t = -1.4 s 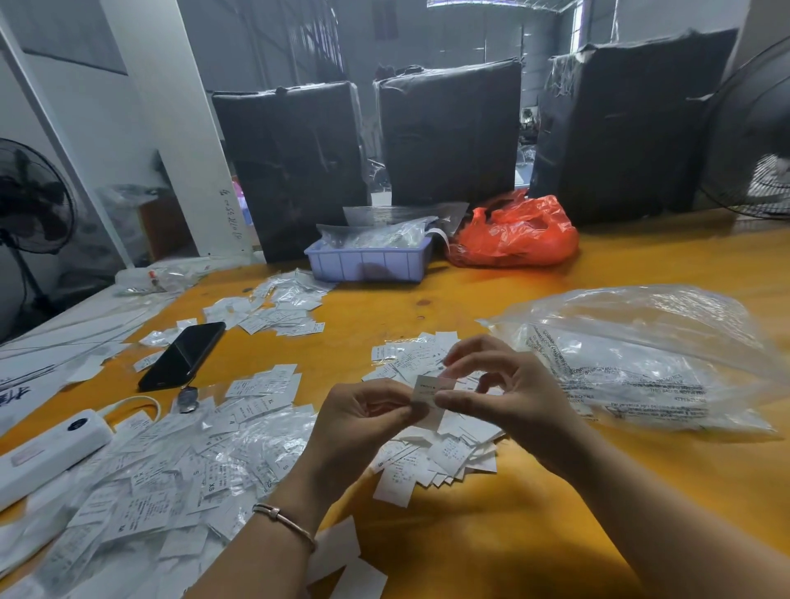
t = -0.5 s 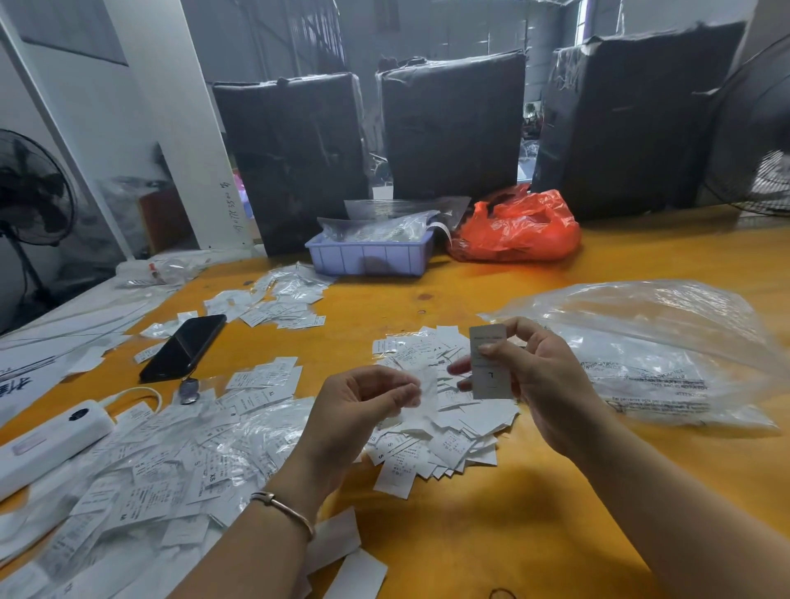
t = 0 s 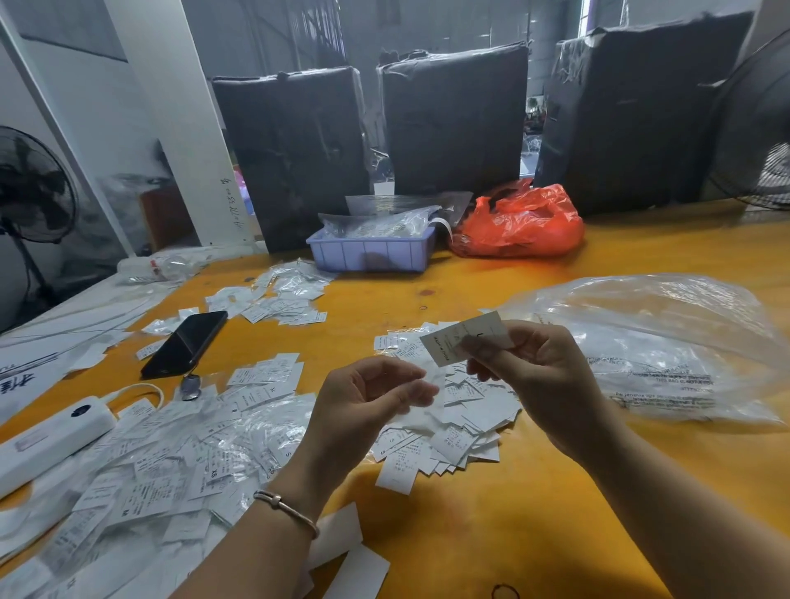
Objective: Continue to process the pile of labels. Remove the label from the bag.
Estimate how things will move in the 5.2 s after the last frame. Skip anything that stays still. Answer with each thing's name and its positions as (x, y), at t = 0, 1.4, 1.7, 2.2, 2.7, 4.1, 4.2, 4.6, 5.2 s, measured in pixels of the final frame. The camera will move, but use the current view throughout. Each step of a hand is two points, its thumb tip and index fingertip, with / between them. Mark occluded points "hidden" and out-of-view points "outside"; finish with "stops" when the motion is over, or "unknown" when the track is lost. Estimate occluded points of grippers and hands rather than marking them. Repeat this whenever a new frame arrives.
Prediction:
white printed label: (467, 338) (474, 339) (474, 342) (464, 373) (459, 371) (448, 382) (444, 379) (423, 426) hidden
small clear plastic sleeve: (422, 403) (424, 403) (424, 404) (415, 392) (423, 401) (430, 417) (428, 419) (422, 424) (342, 436)
left hand: (424, 385)/(422, 374) (433, 402)/(428, 376) (415, 391)/(424, 379) (409, 382)/(402, 374) (421, 384)/(424, 374) (439, 401)/(442, 397) (435, 397)/(438, 394) (432, 395)/(437, 390) (340, 387)/(362, 391)
right hand: (470, 343)/(459, 345) (468, 346)/(462, 349) (465, 343)/(467, 359) (447, 386)/(451, 376) (448, 370)/(456, 375) (456, 377)/(443, 358) (462, 363)/(452, 343) (433, 385)/(428, 391) (589, 356)/(583, 330)

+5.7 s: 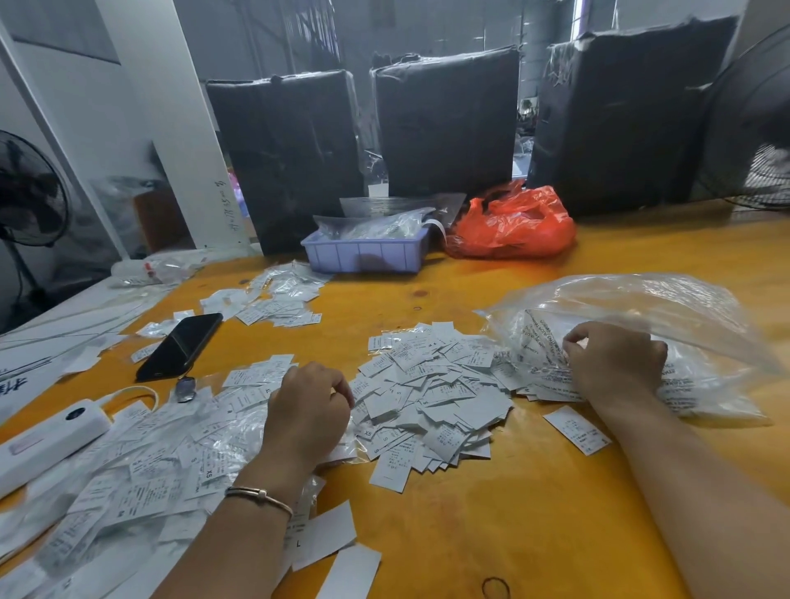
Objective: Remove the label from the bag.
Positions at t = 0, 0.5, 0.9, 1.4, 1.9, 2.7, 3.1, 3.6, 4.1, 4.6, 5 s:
white printed label: hidden hidden hidden hidden (477, 418) (448, 392) (418, 378) (431, 374) (459, 369) (455, 357) (468, 344)
small clear plastic sleeve: hidden hidden hidden (433, 410) (410, 409) (436, 432) (419, 407) (438, 423) (409, 396) (410, 402) (425, 419)
left hand: (331, 393)/(352, 405) (378, 400)/(397, 406) (394, 405)/(412, 408) (420, 406)/(423, 400) (389, 398)/(388, 403) (436, 416)/(437, 414) (417, 388)/(424, 381) (438, 407)/(428, 409) (410, 377)/(406, 378) (411, 387)/(417, 370) (429, 407)/(414, 405)
right hand: (580, 338)/(573, 344) (570, 350)/(572, 340) (572, 315)/(585, 309) (436, 393)/(432, 382) (466, 434)/(467, 408) (456, 358)/(451, 378) (432, 385)/(434, 376) (429, 381)/(440, 395) (464, 375)/(434, 366) (453, 369)/(444, 312) (475, 344)/(463, 337)

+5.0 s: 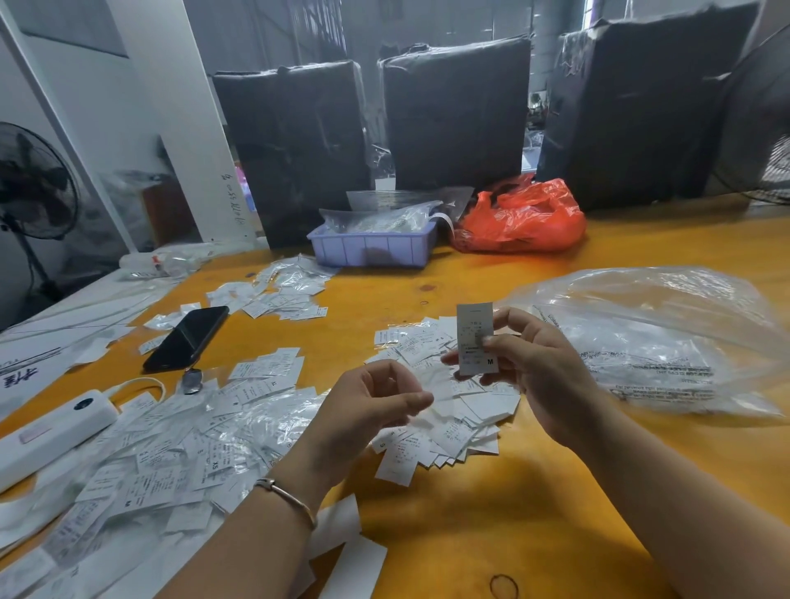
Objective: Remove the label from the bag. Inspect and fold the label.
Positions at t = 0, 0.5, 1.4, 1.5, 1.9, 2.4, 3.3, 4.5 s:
white printed label: (476, 338) (472, 327) (447, 368) (443, 374) (459, 392) (432, 403) (341, 426) hidden
small clear plastic sleeve: (432, 414) (433, 412) (433, 413) (433, 413) (439, 427) (429, 408) (342, 424) hidden
left hand: (437, 402)/(421, 400) (441, 398)/(435, 395) (446, 401)/(434, 402) (446, 402)/(434, 402) (451, 413)/(448, 418) (445, 397)/(444, 402) (345, 373)/(358, 376) (367, 387)/(385, 390)
right hand: (484, 338)/(472, 331) (471, 332)/(476, 334) (452, 367)/(460, 375) (456, 369)/(465, 378) (458, 396)/(454, 393) (446, 377)/(441, 371) (574, 344)/(565, 323) (586, 340)/(579, 342)

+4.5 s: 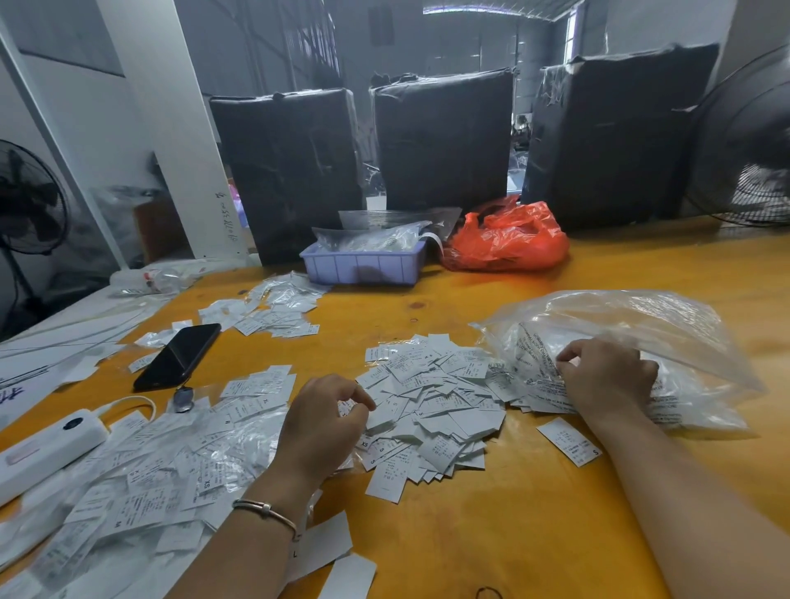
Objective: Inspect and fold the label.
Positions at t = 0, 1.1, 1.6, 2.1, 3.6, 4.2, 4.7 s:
white printed label: hidden hidden (473, 417) (462, 368) (419, 414) (434, 409) (439, 356)
small clear plastic sleeve: hidden (402, 399) (397, 400) (406, 406) (405, 391) (415, 433) (425, 424)
left hand: (358, 404)/(375, 407) (403, 411)/(397, 373) (403, 401)/(404, 402) (408, 401)/(400, 395) (389, 385)/(377, 386) (419, 401)/(424, 409) (424, 415)/(426, 413)
right hand: (567, 357)/(561, 359) (477, 403)/(465, 386) (476, 410)/(476, 411) (466, 376)/(472, 356) (423, 394)/(420, 412) (429, 407)/(432, 415) (445, 363)/(447, 310)

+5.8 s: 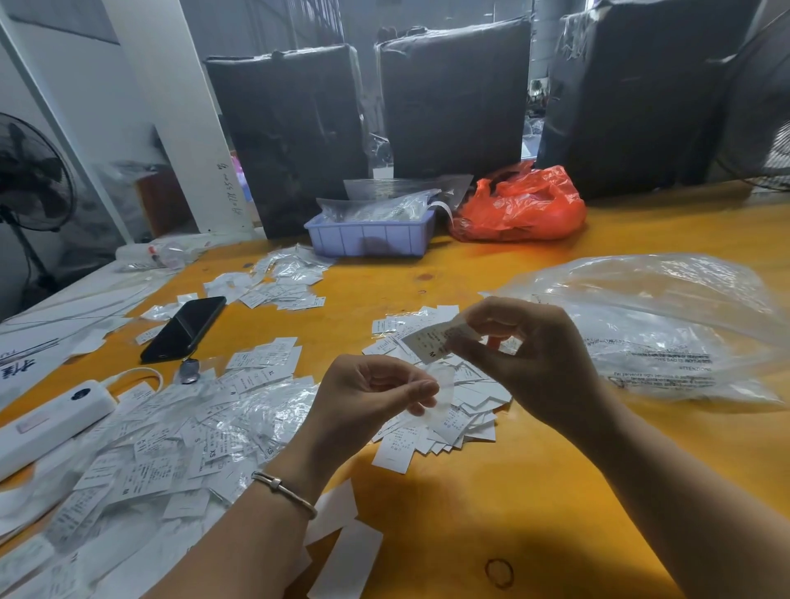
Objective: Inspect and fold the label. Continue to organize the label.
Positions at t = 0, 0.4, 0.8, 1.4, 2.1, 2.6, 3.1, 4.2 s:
white printed label: (433, 341) (448, 350) (443, 349) (441, 356) (449, 368) (454, 374) (448, 387) (418, 397)
small clear plastic sleeve: (434, 396) (434, 395) (433, 395) (432, 397) (435, 405) (437, 405) (440, 414) (418, 400)
left hand: (434, 386)/(435, 384) (432, 384)/(434, 382) (433, 386)/(434, 383) (432, 385)/(432, 380) (432, 386)/(436, 382) (431, 377)/(434, 385) (439, 391)/(441, 393) (427, 375)/(427, 363)
right hand: (449, 339)/(451, 334) (462, 338)/(461, 340) (454, 342)/(456, 338) (455, 345)/(452, 343) (467, 357)/(457, 357) (475, 361)/(467, 362) (459, 379)/(443, 381) (445, 369)/(436, 347)

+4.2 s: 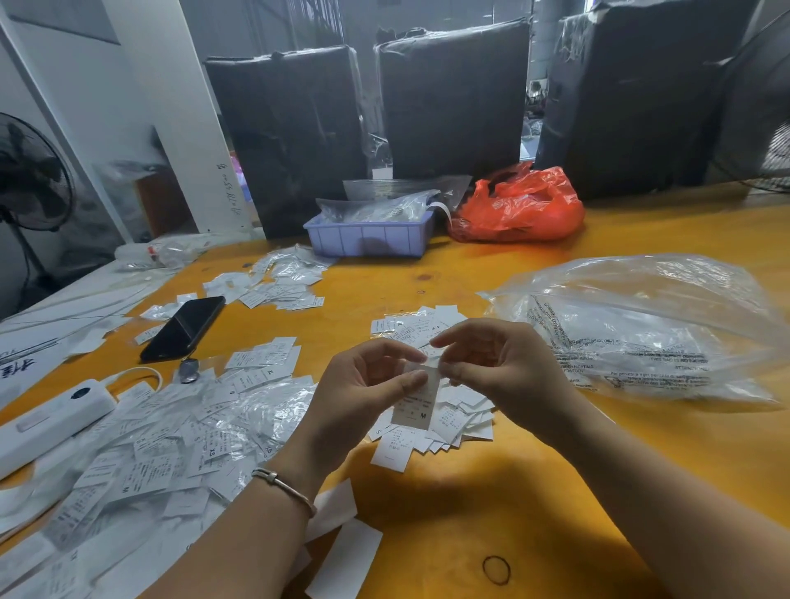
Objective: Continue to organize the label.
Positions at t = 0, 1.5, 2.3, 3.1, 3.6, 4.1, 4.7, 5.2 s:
small clear plastic sleeve: hidden hidden hidden hidden (440, 407) (419, 405) (414, 390) (433, 413)
left hand: (425, 375)/(425, 363) (362, 360)/(359, 353) (391, 371)/(394, 371) (398, 374)/(401, 370) (445, 394)/(436, 391) (412, 379)/(417, 383) (414, 386)/(408, 364) (433, 393)/(428, 395)
right hand: (443, 368)/(434, 347) (600, 334)/(586, 334) (589, 322)/(582, 326) (582, 290)/(585, 283) (433, 378)/(452, 369) (533, 314)/(536, 305) (534, 322)/(524, 312) (432, 375)/(438, 382)

